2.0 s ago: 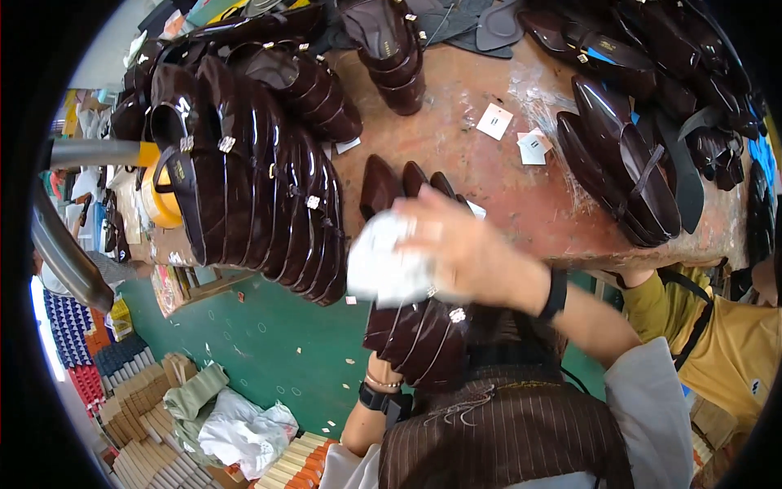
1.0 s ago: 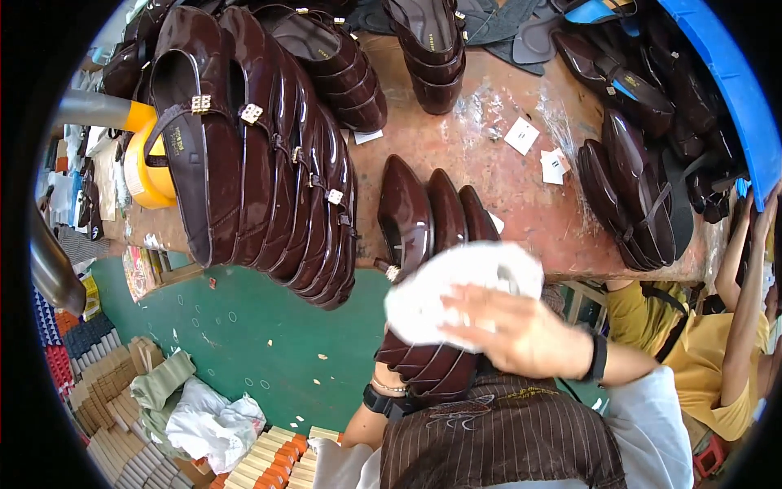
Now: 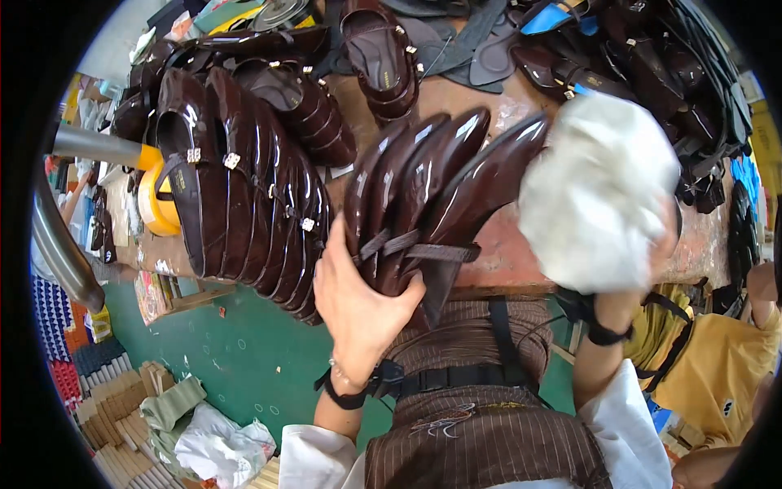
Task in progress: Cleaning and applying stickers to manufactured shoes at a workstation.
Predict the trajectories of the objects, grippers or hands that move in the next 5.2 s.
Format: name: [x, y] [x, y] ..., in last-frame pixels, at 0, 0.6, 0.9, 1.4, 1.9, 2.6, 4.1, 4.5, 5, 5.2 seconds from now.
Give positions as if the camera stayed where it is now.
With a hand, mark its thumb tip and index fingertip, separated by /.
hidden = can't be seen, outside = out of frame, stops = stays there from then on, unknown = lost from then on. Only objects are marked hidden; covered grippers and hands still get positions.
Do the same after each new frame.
white cleaning cloth: [596, 193] [438, 144] [401, 162] [498, 146] [450, 159] [595, 251] [541, 298] [525, 306] [592, 268] [449, 288]
stack of glossy burgundy shoes: [422, 208] [425, 229] [419, 235] [422, 227] [420, 223] [453, 96] [464, 52] stops
stack of glossy burgundy shoes: [299, 108] [299, 108] [299, 108] [299, 108] [299, 108] [299, 108] [313, 88] [297, 52] [441, 280] [416, 307]
left hand: [411, 277]/[341, 216] [425, 272]/[349, 227] [430, 271]/[341, 227] [426, 273]/[335, 234] [426, 273]/[340, 233] [429, 144]/[428, 135] [288, 76]/[325, 66] [256, 73]/[335, 54] [381, 369]/[401, 327] [421, 352]/[418, 315]
right hand: [617, 206]/[625, 171] [462, 152]/[449, 136] [422, 206]/[397, 180] [517, 122]/[511, 103] [465, 171]/[463, 157] [627, 271]/[621, 231] [557, 306]/[549, 268] [543, 315]/[535, 276] [596, 293]/[600, 247] [475, 334]/[435, 308]

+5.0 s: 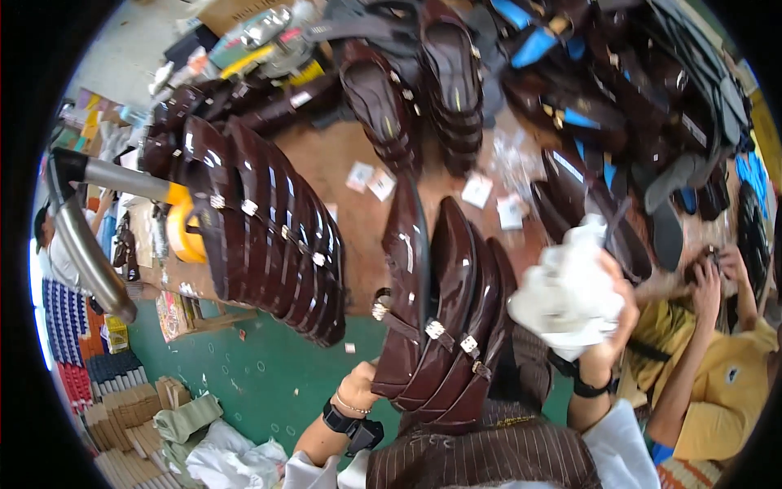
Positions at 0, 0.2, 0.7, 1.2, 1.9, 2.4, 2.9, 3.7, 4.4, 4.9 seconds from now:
white cleaning cloth: [568, 297] [447, 321] [441, 256] [416, 230] [438, 372] [454, 377] [449, 401] [448, 250] [408, 271] [490, 226]
stack of glossy burgundy shoes: [440, 312] [420, 336] [431, 340] [434, 341] [437, 322] [423, 328] [426, 329] [411, 255] [425, 248] [413, 273]
left hand: [385, 389]/[405, 354] [425, 377]/[424, 343] [432, 361]/[457, 351] [432, 338]/[452, 321] [419, 360]/[431, 338] [428, 351]/[433, 328] [439, 336]/[434, 309] [425, 313]/[379, 295] [426, 314]/[349, 296] [422, 316]/[346, 283]
right hand: [573, 320]/[577, 277] [468, 359]/[429, 336] [444, 273]/[425, 258] [392, 233]/[387, 226] [444, 385]/[422, 372] [450, 388]/[453, 374] [456, 412]/[457, 399] [433, 275]/[426, 249] [403, 287]/[388, 278] [484, 247]/[470, 230]

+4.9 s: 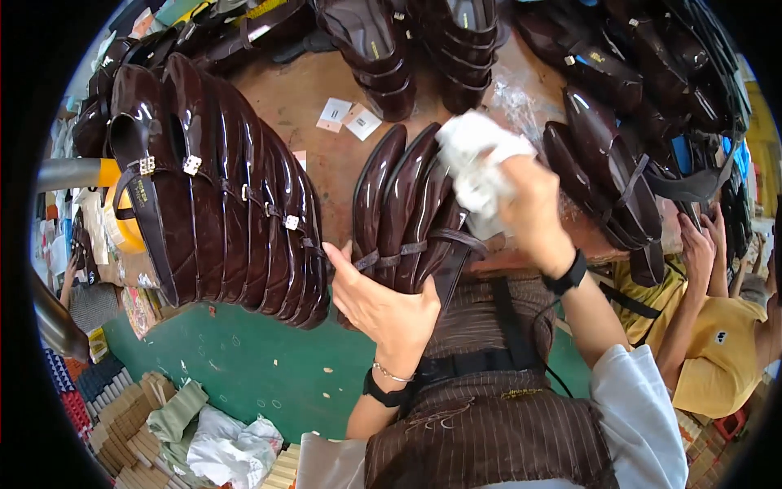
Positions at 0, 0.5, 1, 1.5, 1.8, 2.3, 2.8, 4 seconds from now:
white cleaning cloth: [479, 165] [502, 165] outside outside stops
stack of glossy burgundy shoes: [415, 222] [426, 194] [357, 249] [404, 215] [488, 166] [413, 197] [396, 186] [406, 180]
short stack of glossy burgundy shoes: [602, 169] [602, 169] [602, 169] [602, 169] [602, 169] [602, 169] [598, 170] [528, 11]
left hand: [421, 274]/[328, 243] [405, 270]/[334, 225] [359, 317]/[345, 287] [376, 291]/[352, 271] [422, 247]/[409, 215] [370, 287]/[354, 250] [363, 277]/[361, 248] [369, 288]/[350, 232]
right hand: [495, 189]/[481, 168] [537, 164]/[528, 134] unknown

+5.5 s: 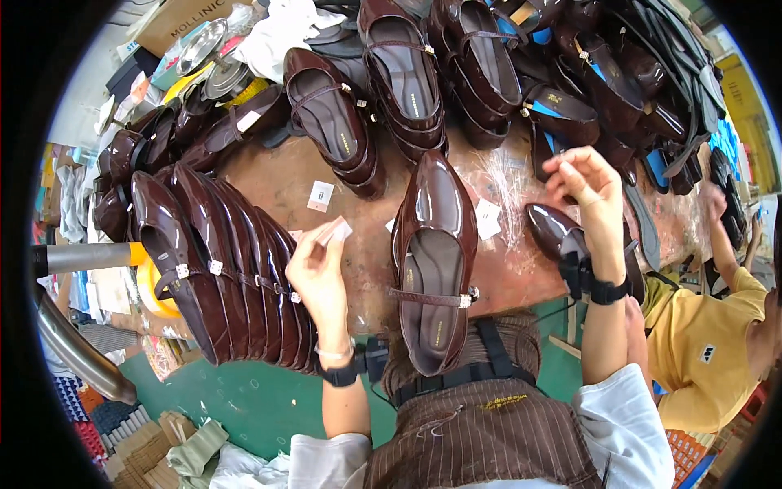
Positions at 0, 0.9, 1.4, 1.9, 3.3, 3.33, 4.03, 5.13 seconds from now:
small white and pink tag: [335, 232] [430, 293] [523, 266] hidden hidden hidden hidden [493, 297]
left hand: [337, 236]/[333, 224] [418, 313]/[415, 306] [429, 298]/[423, 272] [396, 278]/[394, 238] [397, 276]/[397, 235] unknown
right hand: [566, 167]/[560, 164] [446, 306]/[450, 289] [527, 270]/[527, 259] [427, 278]/[429, 278] unknown

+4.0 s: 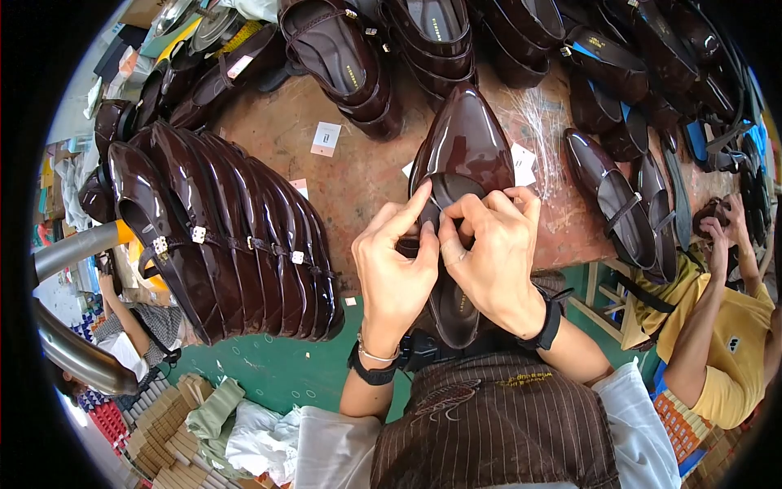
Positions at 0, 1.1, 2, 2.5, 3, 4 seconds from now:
stack of glossy burgundy shoes: [458, 210] [471, 219] [468, 247] [460, 237] [459, 208] [459, 208]
small white and pink tag: hidden [537, 264] [548, 235] [555, 217] [492, 234] hidden
left hand: [421, 228]/[424, 180] [444, 219]/[429, 219] [469, 199]/[466, 186] [471, 205]/[469, 193] [450, 214]/[462, 181] [465, 215]/[468, 178]
right hand: [452, 220]/[458, 223] [520, 287]/[505, 257] [545, 243]/[534, 210] [546, 216]/[539, 205] [484, 210]/[484, 197] [485, 211]/[484, 199]

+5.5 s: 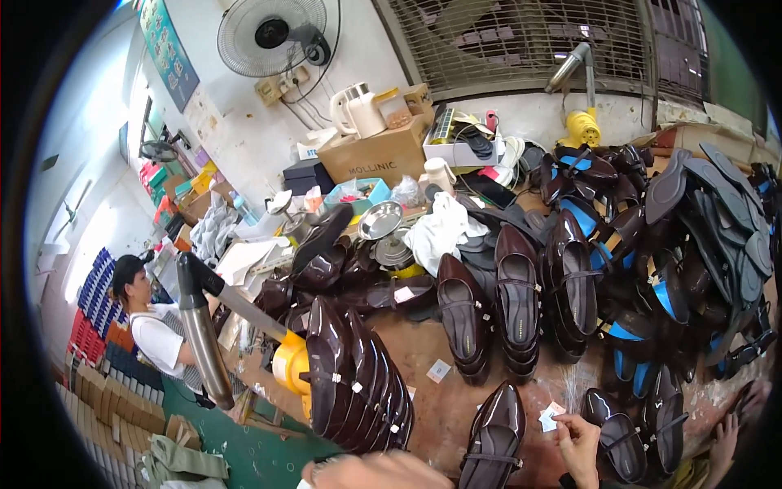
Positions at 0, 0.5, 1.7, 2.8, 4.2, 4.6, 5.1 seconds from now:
bundle of white and pink tags: hidden hidden hidden [281, 461] [448, 466] [436, 439] [458, 421]
left hand: outside outside [483, 444]/[483, 429] [277, 458]/[280, 447] [439, 471]/[451, 445] [420, 432]/[444, 423] [439, 413]/[464, 405]
right hand: [563, 425]/[560, 421] [535, 436]/[537, 428] [554, 427]/[558, 414] [590, 416]/[588, 412] [471, 479]/[476, 467] [464, 482]/[470, 471] [505, 482]/[508, 475]

